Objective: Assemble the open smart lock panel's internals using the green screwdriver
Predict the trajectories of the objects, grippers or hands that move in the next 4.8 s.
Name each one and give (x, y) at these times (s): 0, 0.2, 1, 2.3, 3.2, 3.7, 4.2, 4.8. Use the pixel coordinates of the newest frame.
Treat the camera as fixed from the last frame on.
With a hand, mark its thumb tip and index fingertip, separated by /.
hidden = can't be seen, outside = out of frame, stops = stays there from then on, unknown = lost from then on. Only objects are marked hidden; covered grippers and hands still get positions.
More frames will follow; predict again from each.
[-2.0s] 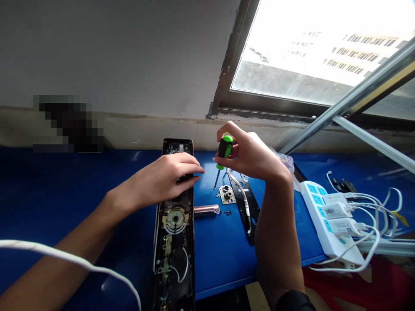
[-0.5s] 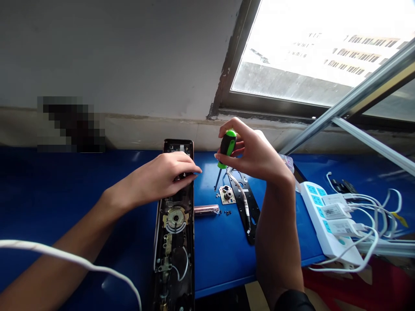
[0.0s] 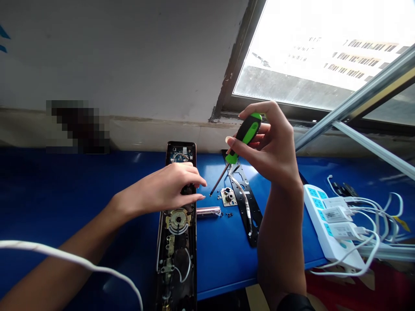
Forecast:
green and black screwdriver: (238, 146) (242, 142) (252, 140) (197, 162) (183, 173) (186, 168) (190, 163) (203, 165)
left hand: (203, 198)/(207, 191) (204, 198)/(204, 193) (201, 191)/(202, 193) (177, 178)/(184, 180) (180, 180)/(185, 181) (180, 182)/(187, 181) (181, 183)/(188, 180) (182, 190)/(186, 145)
right hand: (226, 147)/(241, 121) (232, 138)/(251, 113) (242, 130)/(269, 108) (188, 166)/(186, 145) (188, 183)/(180, 152) (202, 165)/(184, 138) (200, 162)/(184, 135) (199, 171)/(194, 154)

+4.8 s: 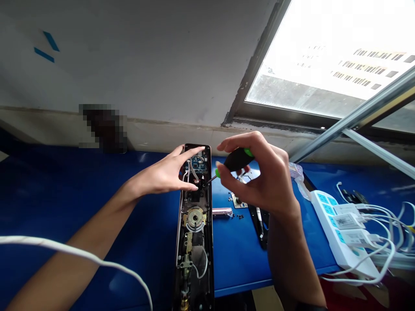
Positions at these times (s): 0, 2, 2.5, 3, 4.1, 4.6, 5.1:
green and black screwdriver: (230, 165) (209, 179) (216, 169) (223, 171) stops
right hand: (224, 170)/(224, 154) (207, 191)/(194, 166) (227, 168)/(208, 148) (225, 177)/(223, 152) (226, 180)/(226, 151) stops

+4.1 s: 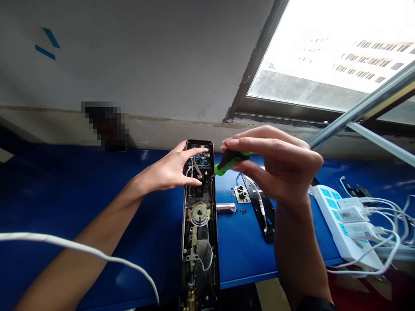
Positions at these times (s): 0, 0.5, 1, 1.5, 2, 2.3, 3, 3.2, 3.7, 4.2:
green and black screwdriver: (226, 163) (230, 165) (227, 164) (227, 159) (228, 161) (224, 164) (227, 163) (226, 163) (232, 155) (252, 157)
left hand: (204, 184)/(208, 148) (204, 184)/(207, 149) (204, 184)/(207, 149) (204, 184)/(206, 149) (203, 183)/(206, 150) (204, 183)/(207, 149) (202, 183)/(206, 150) (202, 183)/(206, 150) (202, 184)/(205, 148) (225, 183)/(233, 172)
right hand: (231, 171)/(232, 141) (229, 173)/(233, 142) (231, 172)/(231, 142) (244, 158)/(230, 131) (230, 173)/(227, 142) (224, 177)/(224, 148) (227, 174)/(221, 150) (224, 175)/(220, 153) (225, 166)/(229, 137) (247, 162)/(247, 146)

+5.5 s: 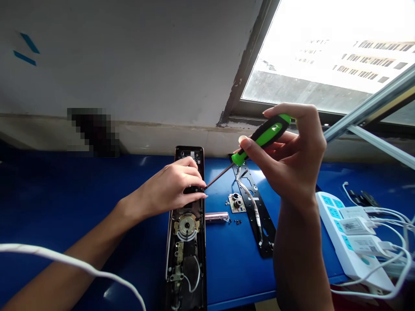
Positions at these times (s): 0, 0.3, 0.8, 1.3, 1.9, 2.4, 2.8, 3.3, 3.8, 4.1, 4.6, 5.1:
green and black screwdriver: (252, 148) (250, 149) (246, 150) (223, 154) (213, 149) (209, 152) (204, 153) (205, 159) (203, 156) (207, 161) (205, 157) (204, 156)
left hand: (206, 197)/(209, 190) (206, 195)/(208, 192) (203, 191)/(202, 188) (194, 192)/(196, 177) (194, 192)/(198, 178) (195, 192)/(199, 179) (192, 193)/(194, 150) (194, 193)/(196, 155) stops
right hand: (242, 141)/(262, 119) (241, 147)/(263, 121) (226, 160)/(252, 124) (217, 156)/(225, 125) (206, 154)/(208, 123) (202, 158)/(203, 124) (213, 157)/(203, 124) (206, 164)/(206, 132) (217, 158)/(211, 126) (213, 161)/(213, 132) (219, 160)/(210, 125) (217, 159)/(211, 128)

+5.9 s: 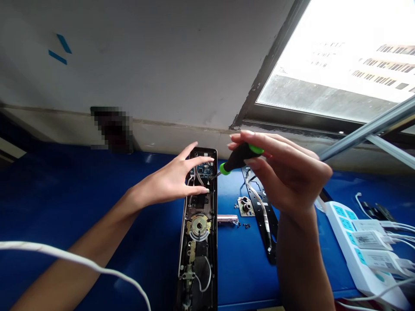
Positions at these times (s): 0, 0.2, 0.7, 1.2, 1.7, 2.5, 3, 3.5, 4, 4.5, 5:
green and black screwdriver: (235, 162) (235, 164) (230, 164) (230, 166) (262, 176) (249, 171) (262, 160) (256, 155) (261, 154) stops
left hand: (209, 192)/(212, 158) (209, 192)/(212, 159) (210, 192)/(211, 160) (212, 191)/(212, 159) (227, 193)/(233, 176) (230, 205)/(236, 198) (199, 194)/(209, 191) (204, 190)/(207, 190) (203, 194)/(212, 187) (206, 192)/(216, 184) (209, 197)/(214, 188)
right hand: (247, 161)/(246, 132) (241, 164)/(247, 137) (232, 169)/(236, 140) (229, 172)/(228, 147) (258, 178)/(253, 161) (249, 171)/(243, 160) (272, 147)/(283, 127) (266, 144)/(293, 124) (269, 143)/(299, 121) (267, 134)/(286, 121) (270, 131)/(284, 125)

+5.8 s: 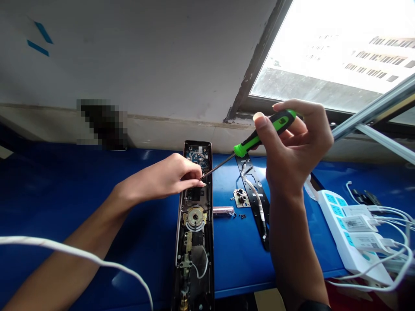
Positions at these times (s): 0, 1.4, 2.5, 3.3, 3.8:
green and black screwdriver: (250, 143) (237, 150) (220, 151) (194, 157) (188, 163)
left hand: (203, 186)/(196, 189) (199, 194)/(189, 198) (183, 188)/(168, 182) (183, 188)/(178, 186) (183, 192)/(172, 185)
right hand: (260, 121)/(277, 111) (239, 132)/(256, 108) (212, 168)/(239, 107) (193, 173)/(193, 125) (188, 179)/(184, 131)

